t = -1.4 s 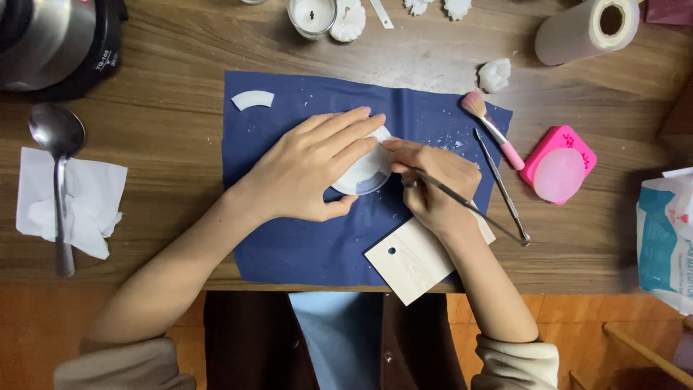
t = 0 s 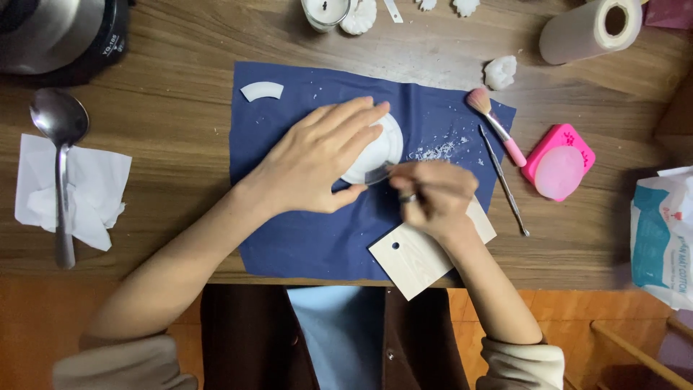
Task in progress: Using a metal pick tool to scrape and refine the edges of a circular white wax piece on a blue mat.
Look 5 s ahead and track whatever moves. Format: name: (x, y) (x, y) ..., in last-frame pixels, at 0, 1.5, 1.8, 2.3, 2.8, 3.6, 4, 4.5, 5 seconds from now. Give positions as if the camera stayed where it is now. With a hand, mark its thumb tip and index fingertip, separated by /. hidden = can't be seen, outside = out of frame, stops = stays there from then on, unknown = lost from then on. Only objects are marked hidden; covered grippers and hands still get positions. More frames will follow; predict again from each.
long metal pick tool: (417, 191) (451, 214) (450, 216) (412, 214) (488, 175) (458, 211) (443, 220) (429, 232) (425, 237)
left hand: (359, 186)/(381, 133) (351, 194)/(379, 151) (351, 194)/(379, 151) (355, 186)/(378, 140) (352, 199)/(386, 132) (362, 193)/(372, 130) stops
right hand: (390, 179)/(395, 186) (391, 177)/(392, 182) (390, 181)/(390, 185) (381, 200)/(391, 199) (409, 156)/(408, 153) (400, 170)/(393, 170) (395, 176)/(390, 178) (390, 180)/(389, 182) (393, 180)/(387, 183)

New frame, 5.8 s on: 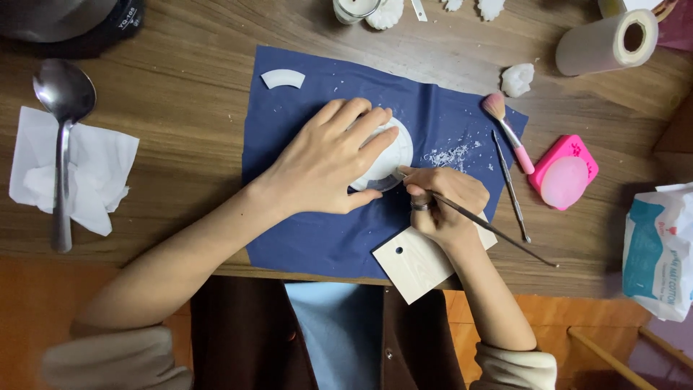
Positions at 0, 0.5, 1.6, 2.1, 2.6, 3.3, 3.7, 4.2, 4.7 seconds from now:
clear round plastic lid: (382, 183) (384, 180) (394, 185) stops
long metal pick tool: (476, 220) (527, 179) (468, 220) (507, 199) (467, 211) (462, 215) (464, 216) (471, 216) (473, 212)
right hand: (415, 183)/(408, 186) (474, 164)/(454, 162) (430, 176)/(414, 181) (443, 176)/(424, 178) (430, 165)/(416, 174) (430, 168)/(416, 176) (432, 171)/(416, 180) (434, 175)/(418, 184) (432, 175)/(420, 185)

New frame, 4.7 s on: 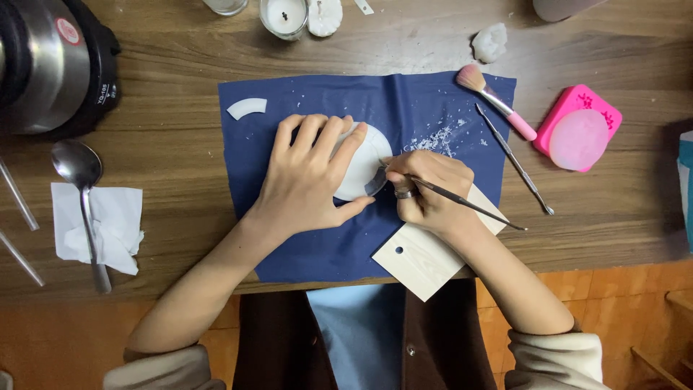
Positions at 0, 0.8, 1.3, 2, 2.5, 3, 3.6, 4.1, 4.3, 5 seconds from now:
round white wax disc with a notch: (362, 163) (358, 164) (363, 145) (363, 149) (361, 152) (367, 159) (364, 153) (372, 166) (372, 170) (373, 178)
clear round plastic lid: (376, 182) (373, 182) (371, 149) (371, 146) (370, 149) (376, 154) (374, 150) (382, 162) (383, 163) (385, 172)
long metal pick tool: (453, 196) (498, 134) (448, 210) (448, 215) (448, 218) (448, 219) (448, 218) (455, 220) (451, 223) (464, 215)
left hand: (371, 195)/(359, 129) (361, 195)/(370, 129) (375, 177)/(362, 104) (378, 168)/(361, 109) (374, 168)/(360, 116) (370, 169)/(375, 128) (375, 168)/(382, 123) (374, 175)/(390, 145) (370, 174)/(390, 150) (374, 183)/(393, 162)
right hand: (399, 167)/(396, 178) (457, 116)/(439, 117) (383, 167)/(382, 148) (384, 172)/(380, 166) (380, 178)/(378, 174) (378, 187)/(378, 178) (383, 183)/(381, 175) (388, 181)/(396, 190) (386, 189)/(393, 192) (391, 189)/(396, 198)

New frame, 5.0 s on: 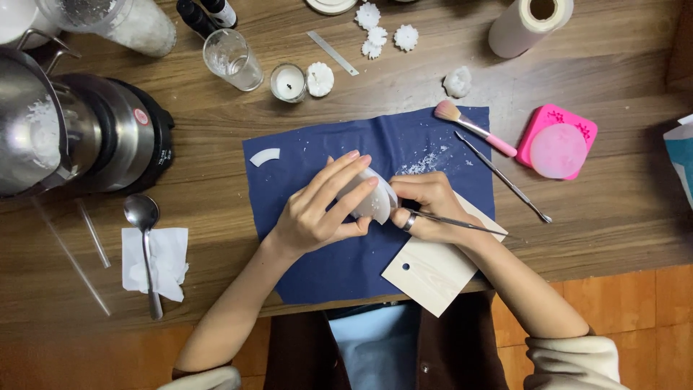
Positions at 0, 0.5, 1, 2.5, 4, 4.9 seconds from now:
round white wax disc with a notch: (369, 197) (368, 200) (355, 171) (330, 193) (363, 215) (357, 213)
clear round plastic lid: (380, 192) (380, 193) (362, 172) (372, 163) stops
long metal pick tool: (453, 222) (443, 214) (413, 240) (468, 213) (472, 227) (441, 209)
left hand: (372, 201)/(381, 180) (371, 209)/(377, 184) (379, 205)/(335, 129) (298, 214)/(343, 136) (359, 199)/(368, 197) (355, 178)/(354, 203)
right hand: (387, 205)/(392, 213) (386, 212)/(399, 216) (371, 203)/(373, 182) (409, 161)/(402, 139) (427, 176)/(396, 170) (405, 172)/(397, 168)

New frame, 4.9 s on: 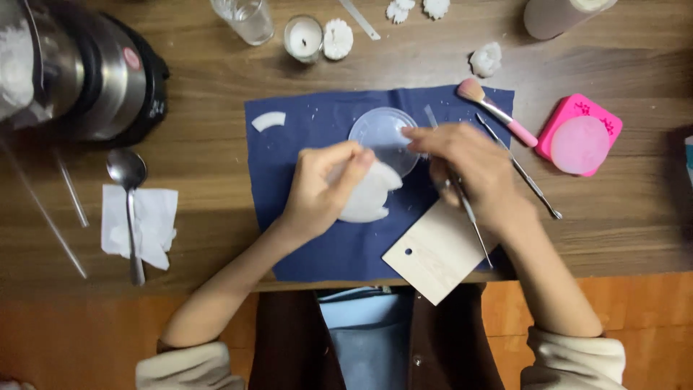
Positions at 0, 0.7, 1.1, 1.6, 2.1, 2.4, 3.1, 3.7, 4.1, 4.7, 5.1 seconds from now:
round white wax disc with a notch: (367, 192) (362, 175) (364, 174) (368, 198) (376, 174) (367, 164) (368, 182) (372, 185) (372, 186) (371, 196) (366, 187)
long metal pick tool: (461, 195) (471, 172) (468, 179) (517, 165) (504, 159) (467, 230) (451, 256) (433, 262) (430, 264) (525, 182) (503, 173)
left hand: (369, 154)/(365, 181) (373, 170)/(377, 164) (359, 144)/(374, 167) (375, 159)/(374, 149) (377, 175)/(382, 148) (376, 159)/(391, 140) (387, 189)/(393, 142) (386, 192)/(396, 151) (386, 193)/(397, 165) (373, 172)/(395, 144) (365, 171)/(383, 154)
right hand: (426, 151)/(416, 146) (448, 138)/(428, 116) (450, 157)/(435, 129) (462, 160)/(458, 156) (439, 163)/(440, 161) (397, 203)/(405, 199) (389, 221)/(392, 203) (388, 207)/(381, 205) (389, 205)/(385, 203) (443, 169)/(427, 155) (445, 158)/(419, 136)

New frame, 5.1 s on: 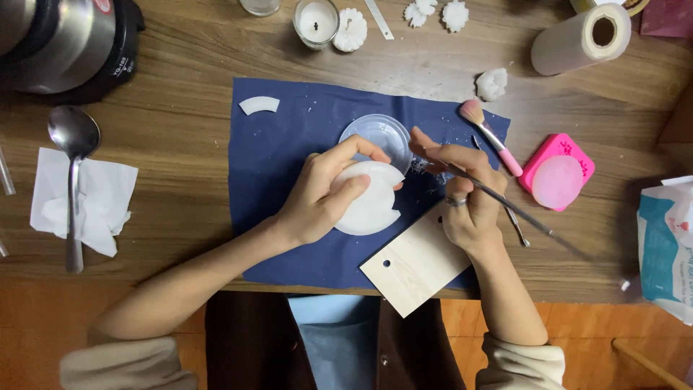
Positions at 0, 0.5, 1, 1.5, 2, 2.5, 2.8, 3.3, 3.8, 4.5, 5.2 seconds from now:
long metal pick tool: (514, 209) (464, 264) (460, 284) (447, 292) (438, 292) (451, 295) (433, 296) (432, 284) (464, 288) (448, 296) (462, 291)
left hand: (369, 181)/(390, 166) (376, 187)/(396, 171) (393, 197)/(402, 168) (393, 199)/(398, 178) (391, 197)/(398, 180) (391, 200)/(398, 176) (391, 198)/(395, 182) (391, 200)/(394, 204) (385, 203)/(397, 178) (392, 203)/(397, 180) (395, 199)/(398, 183)
right hand: (462, 185)/(430, 154) (396, 224)/(397, 203) (394, 235)/(394, 212) (388, 233)/(393, 216) (390, 233)/(394, 217) (389, 239)/(391, 215) (390, 229)/(389, 220) (408, 218)/(402, 204) (393, 236)/(398, 210) (389, 239)/(394, 222) (401, 232)/(404, 211)

